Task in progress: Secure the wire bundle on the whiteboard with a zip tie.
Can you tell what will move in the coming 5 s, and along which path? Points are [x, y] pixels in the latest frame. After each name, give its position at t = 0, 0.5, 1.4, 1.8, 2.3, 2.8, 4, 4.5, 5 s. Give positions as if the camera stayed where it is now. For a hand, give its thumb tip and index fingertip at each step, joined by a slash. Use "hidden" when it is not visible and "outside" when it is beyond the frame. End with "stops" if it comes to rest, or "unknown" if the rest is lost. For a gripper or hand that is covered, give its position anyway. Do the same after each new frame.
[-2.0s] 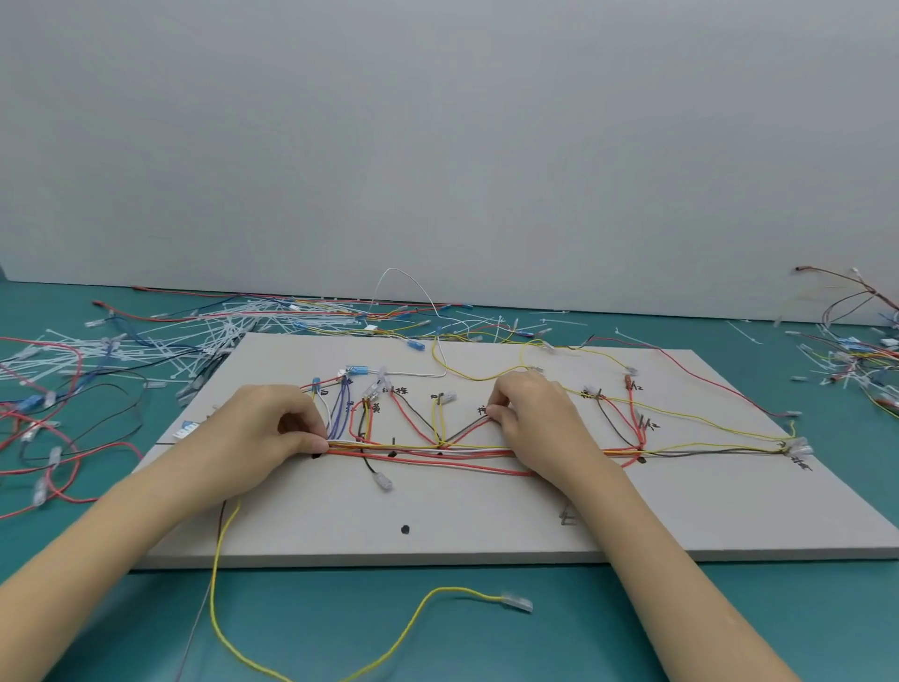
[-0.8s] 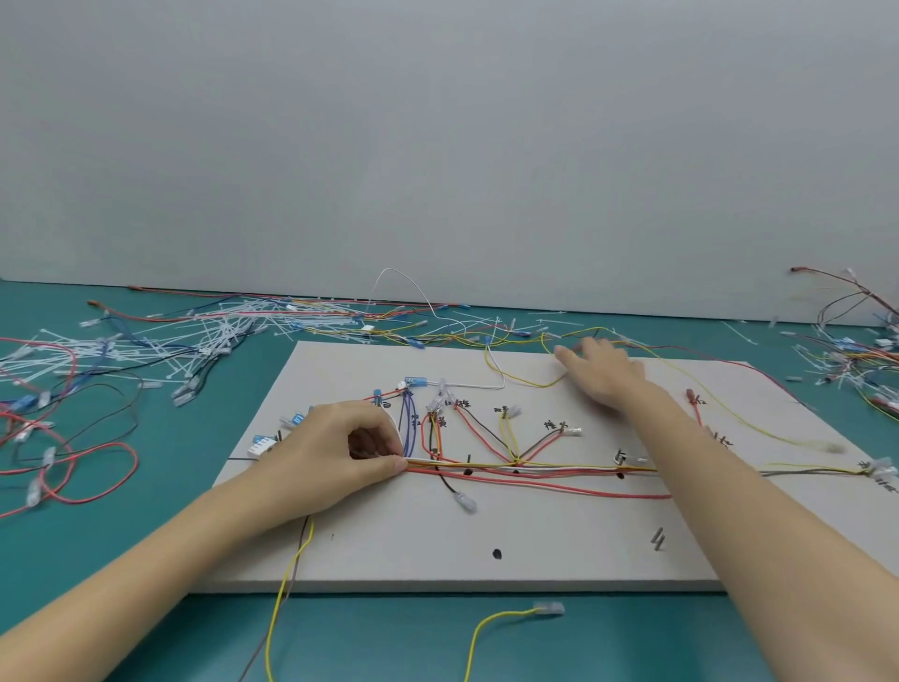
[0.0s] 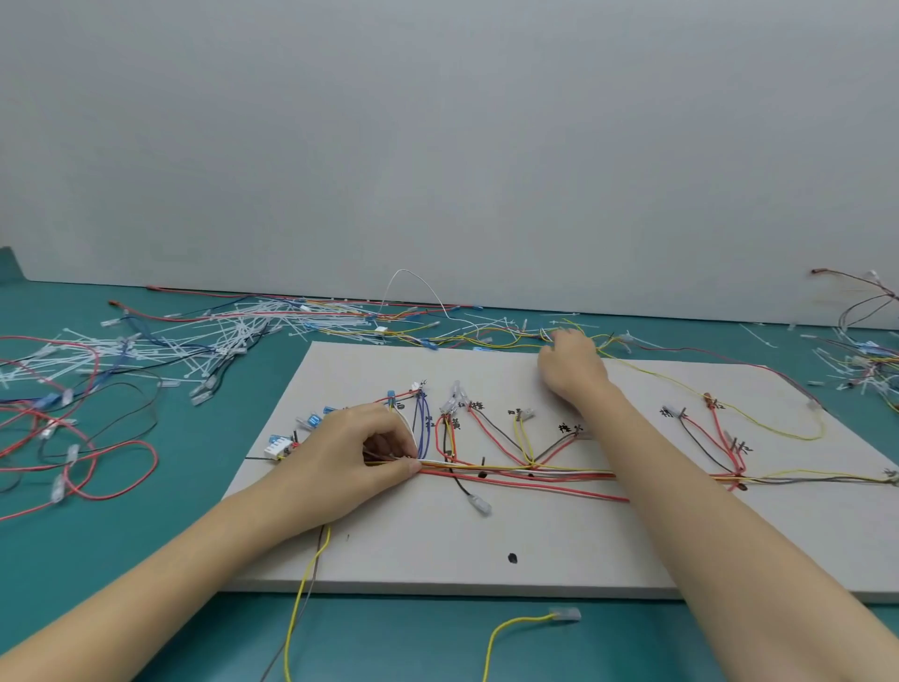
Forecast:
small bunch of white zip ties: hidden hidden hidden hidden hidden hidden hidden [244, 343] [261, 303]
left hand: [416, 463]/[414, 461] [391, 409]/[396, 415] [276, 353]/[288, 345] [267, 353]/[275, 350] [299, 352]/[278, 353] [280, 355]/[280, 355] [264, 372]/[266, 357] [230, 357]/[234, 337] [226, 304]/[234, 304]
right hand: [555, 349]/[555, 346] [518, 384]/[505, 377] [523, 397]/[507, 383] stops

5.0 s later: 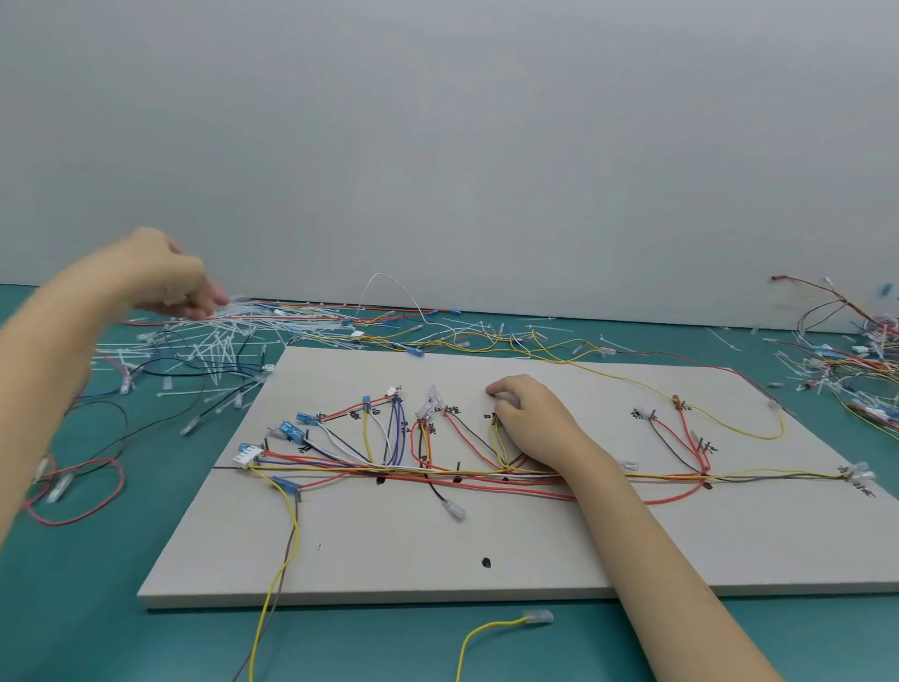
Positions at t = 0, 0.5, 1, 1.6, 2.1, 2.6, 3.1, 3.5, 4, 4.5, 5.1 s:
yellow wire with clear connector: [253, 661] [253, 661] [253, 661] [253, 661] [253, 661] [256, 664] [309, 663] [498, 455] [520, 408] [518, 475] [487, 539]
small bunch of white zip ties: [232, 307] [367, 350] [344, 397] [344, 397] [344, 397] [344, 397] [344, 397] hidden hidden hidden hidden
white zip tie: hidden [363, 347] [356, 357] [389, 379] [457, 386] [448, 392] [433, 400] [402, 396] [506, 364] [463, 403] [417, 414]
left hand: [195, 308]/[204, 307] [338, 362]/[344, 352] [361, 363]/[362, 361] [384, 339]/[386, 339] [302, 431]/[316, 428] [281, 492]/[287, 474] [301, 482]/[284, 471] [371, 425]/[333, 414] [385, 422]/[387, 443] [379, 463]/[381, 463] [390, 405]/[392, 395]
right hand: [504, 399]/[485, 388] [505, 399]/[485, 390] [504, 398]/[487, 388] [412, 382]/[395, 396] [463, 375]/[453, 388] [454, 385]/[444, 397] [441, 390]/[434, 401] [395, 406]/[401, 427] [543, 383]/[537, 395] [473, 404]/[474, 419] [434, 417]/[440, 433]

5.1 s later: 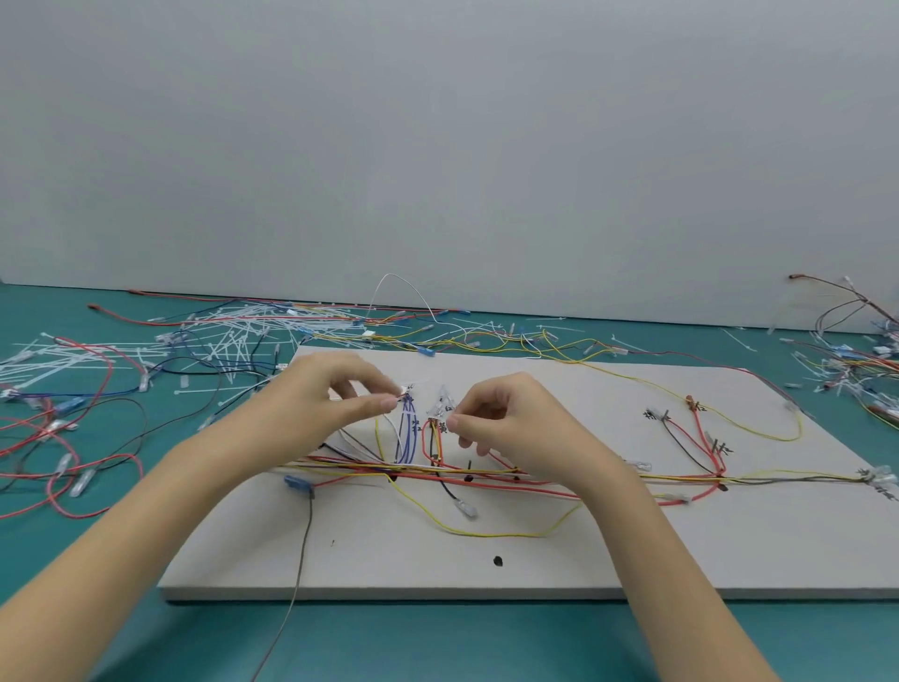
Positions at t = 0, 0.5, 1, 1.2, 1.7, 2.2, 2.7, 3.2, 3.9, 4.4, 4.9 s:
yellow wire with clear connector: [499, 536] [499, 536] [499, 536] [499, 536] [494, 536] [491, 525] [483, 523] stops
white zip tie: [428, 413] [443, 394] [442, 396] [437, 399] [423, 393] [391, 422] [386, 437] [386, 442] stops
left hand: [402, 404]/[404, 394] [426, 419]/[421, 424] [429, 424]/[425, 429] [429, 435]/[424, 441] [379, 483]/[377, 472] [381, 474]/[374, 464] [382, 470]/[385, 466] [371, 469]/[375, 469] [378, 522]/[390, 485] [379, 513]/[387, 488] [382, 470]/[391, 474]
right hand: [445, 416]/[452, 432] [457, 363]/[453, 369] [453, 365]/[444, 372] [446, 376]/[439, 375] [435, 381]/[433, 374] [401, 404]/[393, 400] [396, 430]/[392, 425] [396, 425]/[379, 421] [385, 426]/[377, 420] [393, 425]/[382, 425] [396, 426]/[385, 422]

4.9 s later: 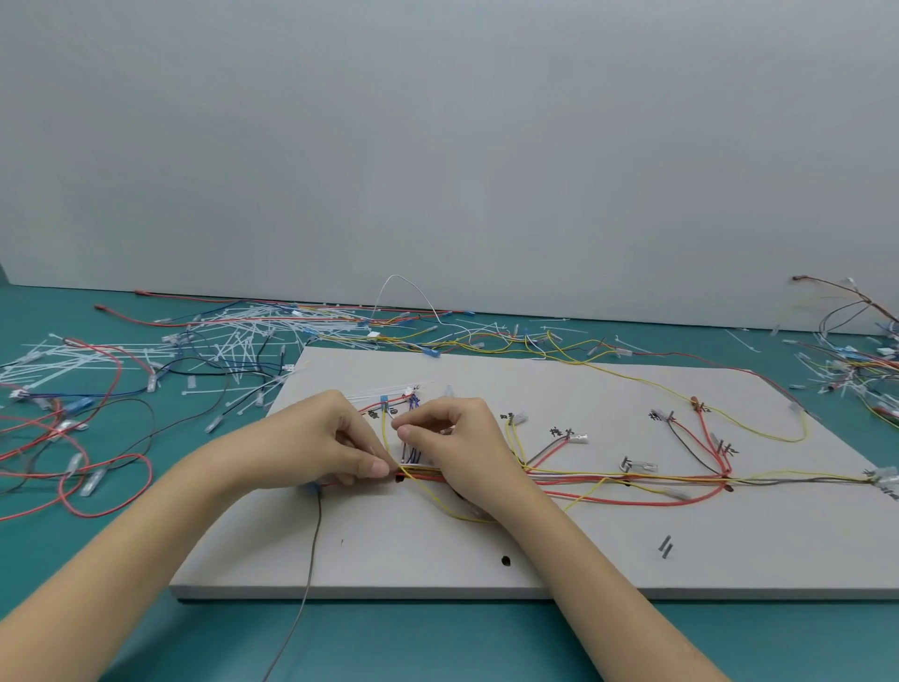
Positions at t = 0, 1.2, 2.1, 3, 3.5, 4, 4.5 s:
left hand: [389, 470]/[399, 474] [408, 447]/[388, 433] [410, 447]/[388, 433] [404, 448]/[388, 427] stops

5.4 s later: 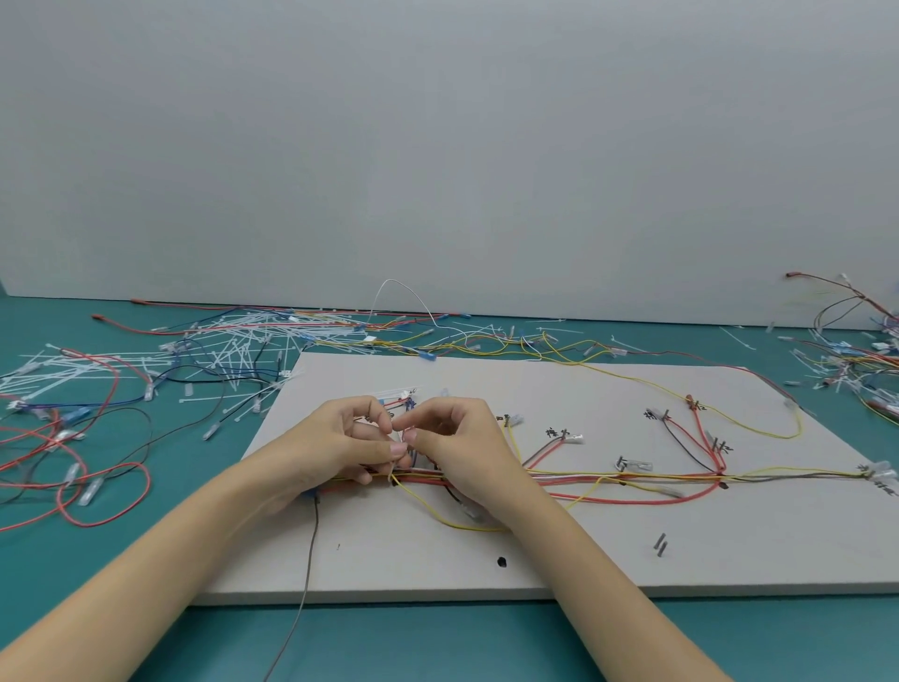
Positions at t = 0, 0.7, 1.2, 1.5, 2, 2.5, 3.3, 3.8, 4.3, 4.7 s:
yellow wire with clear connector: [489, 530] [489, 530] [489, 530] [489, 530] [489, 530] [489, 530] [489, 530] [489, 530] [498, 528] [598, 484]
dark wire with blue connector: [289, 633] [289, 633] [289, 633] [289, 633] [289, 633] [289, 633] [289, 633] [289, 633] [291, 636] [416, 589]
left hand: [406, 447]/[387, 433] [407, 443]/[410, 446] [407, 448]/[407, 450] [404, 451]/[406, 451] [400, 452]/[402, 449] [397, 464]/[393, 462] [394, 467]/[394, 471] [392, 471]/[396, 473] [309, 522]/[335, 490] [388, 520]/[390, 511]
right hand: [407, 433]/[392, 426] [415, 424]/[393, 421] [414, 428]/[396, 424] [414, 423]/[401, 417] [393, 429]/[398, 434] [394, 425]/[394, 430] [391, 427]/[397, 437] [392, 419]/[396, 424] [411, 489]/[430, 487] [415, 474]/[429, 475]

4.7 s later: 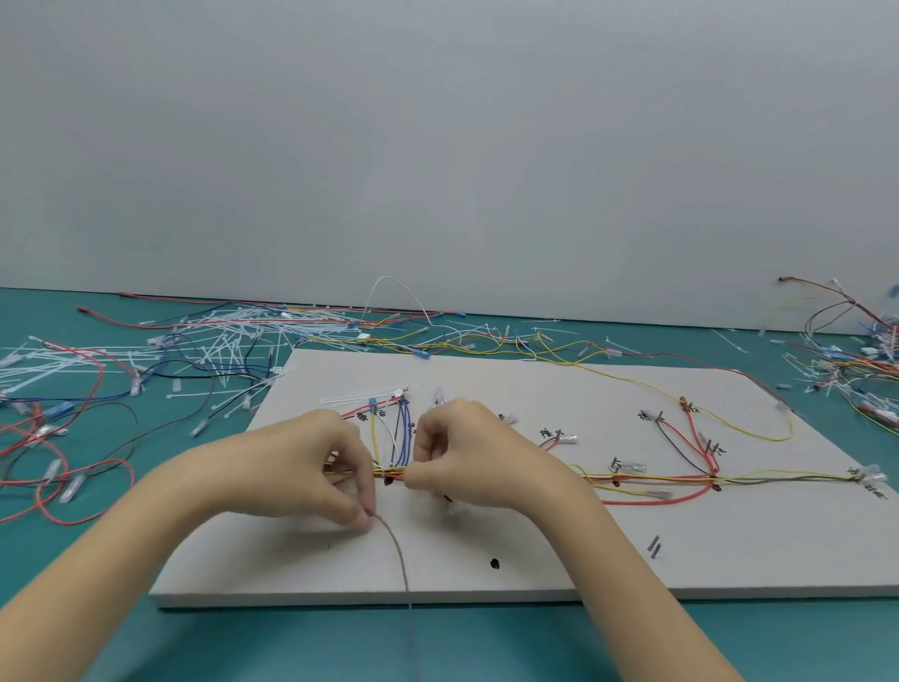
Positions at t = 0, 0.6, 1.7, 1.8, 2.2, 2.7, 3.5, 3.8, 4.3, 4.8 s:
yellow wire with clear connector: [597, 487] [440, 480] [496, 479] [498, 478] [495, 478] [487, 498] [372, 545] [380, 545] [462, 538] [468, 538]
dark wire with blue connector: [407, 591] [561, 514] [504, 480] [504, 478] [503, 476] [495, 495] [347, 543] [370, 538] [454, 531] [455, 532]
left hand: [379, 521]/[382, 512] [424, 482]/[410, 485] [376, 470]/[396, 469] [372, 473]/[392, 472] [353, 484]/[356, 480] [392, 498]/[394, 497] [551, 493]/[559, 483] [561, 473]/[566, 480] [639, 527]/[629, 530] [653, 521]/[646, 526]
right hand: [408, 473]/[422, 474] [441, 479]/[448, 495] [565, 491]/[556, 514] [565, 489]/[555, 510] [568, 483]/[563, 505] [581, 503]/[589, 501] [576, 497]/[580, 497] [565, 449]/[570, 456] [576, 354]/[573, 367] [578, 360]/[574, 370]

